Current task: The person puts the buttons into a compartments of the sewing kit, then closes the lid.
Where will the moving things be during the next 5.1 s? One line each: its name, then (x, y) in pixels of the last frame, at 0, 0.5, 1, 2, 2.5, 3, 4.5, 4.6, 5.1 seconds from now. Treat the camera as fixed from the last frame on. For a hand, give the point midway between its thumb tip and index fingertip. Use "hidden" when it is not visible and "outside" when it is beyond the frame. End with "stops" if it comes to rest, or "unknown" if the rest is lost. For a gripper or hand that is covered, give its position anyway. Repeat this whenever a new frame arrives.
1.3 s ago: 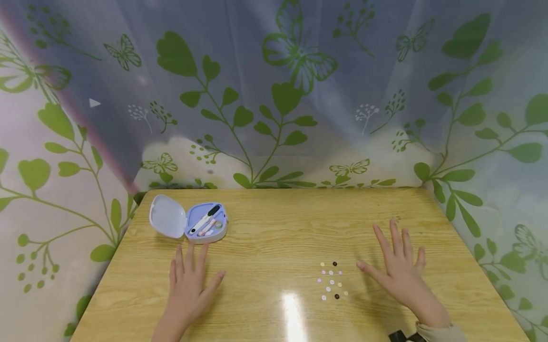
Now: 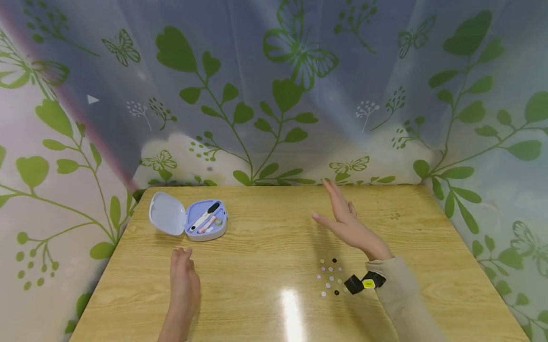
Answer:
left hand: (192, 241) (181, 245) (179, 240) (188, 237) (191, 234) (197, 227) (199, 231) stops
right hand: (316, 194) (291, 180) (269, 179) (228, 200) (226, 202) (227, 203) (227, 213) (227, 214) (232, 211)

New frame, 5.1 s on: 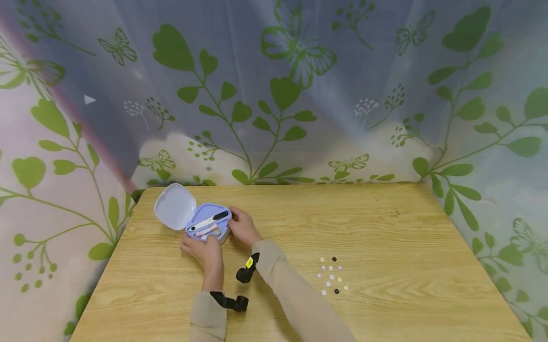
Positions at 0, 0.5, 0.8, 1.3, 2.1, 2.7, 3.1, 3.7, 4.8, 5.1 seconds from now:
light blue sewing kit box: (208, 222) (215, 223) (220, 222) (230, 225) (249, 230) (262, 236) (271, 244) (282, 260) (281, 274) (284, 274)
left hand: (201, 232) (206, 228) (209, 227) (220, 227) (237, 228) (248, 231) (256, 237) (276, 257) (274, 269) (277, 269)
right hand: (232, 211) (238, 211) (242, 212) (252, 216) (269, 225) (279, 236) (287, 243) (296, 261) (324, 248) (339, 237)

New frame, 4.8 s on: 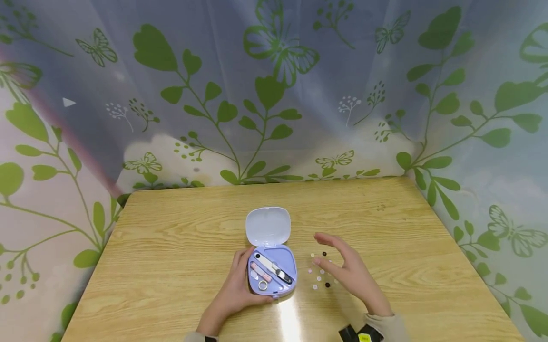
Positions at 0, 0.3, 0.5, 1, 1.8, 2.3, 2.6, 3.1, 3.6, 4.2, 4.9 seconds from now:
right hand: (313, 243) (327, 231) (331, 230) (329, 232) (322, 240) (317, 244) (312, 247) (311, 250) stops

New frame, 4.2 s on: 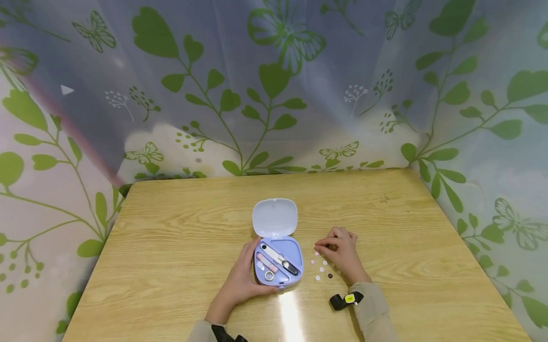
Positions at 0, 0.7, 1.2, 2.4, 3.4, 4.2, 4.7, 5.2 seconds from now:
small pale yellow button: (315, 245) (316, 245) (316, 244) (284, 239) (276, 243) stops
right hand: (314, 243) (314, 242) (314, 242) (284, 236) (277, 241) (307, 233) (323, 239) (323, 242)

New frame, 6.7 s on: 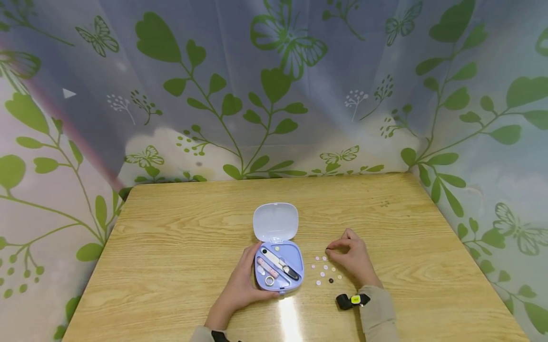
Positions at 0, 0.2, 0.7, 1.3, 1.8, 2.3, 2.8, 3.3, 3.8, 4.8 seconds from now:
small black button: (327, 249) (326, 248) (325, 243) (311, 237) (293, 240) (284, 245) (282, 248) stops
right hand: (325, 246) (324, 246) (323, 241) (310, 235) (294, 237) (285, 243) (283, 246) (283, 244) (297, 238) (329, 244)

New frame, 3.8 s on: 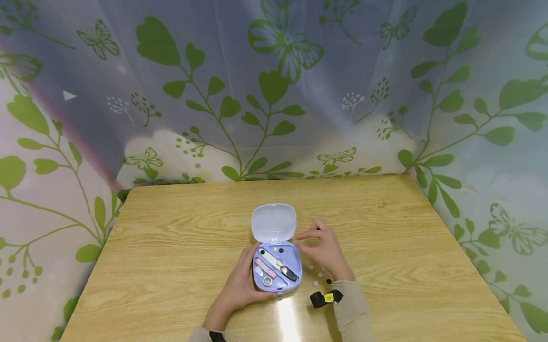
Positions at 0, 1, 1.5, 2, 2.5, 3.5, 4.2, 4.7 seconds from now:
small pale pink button: (331, 258) (331, 258) (331, 258) (331, 258) (330, 258) (331, 257) (329, 253) (322, 247)
right hand: (295, 239) (327, 245) (327, 254) (328, 255) (329, 255) (328, 254) (327, 250) (321, 244)

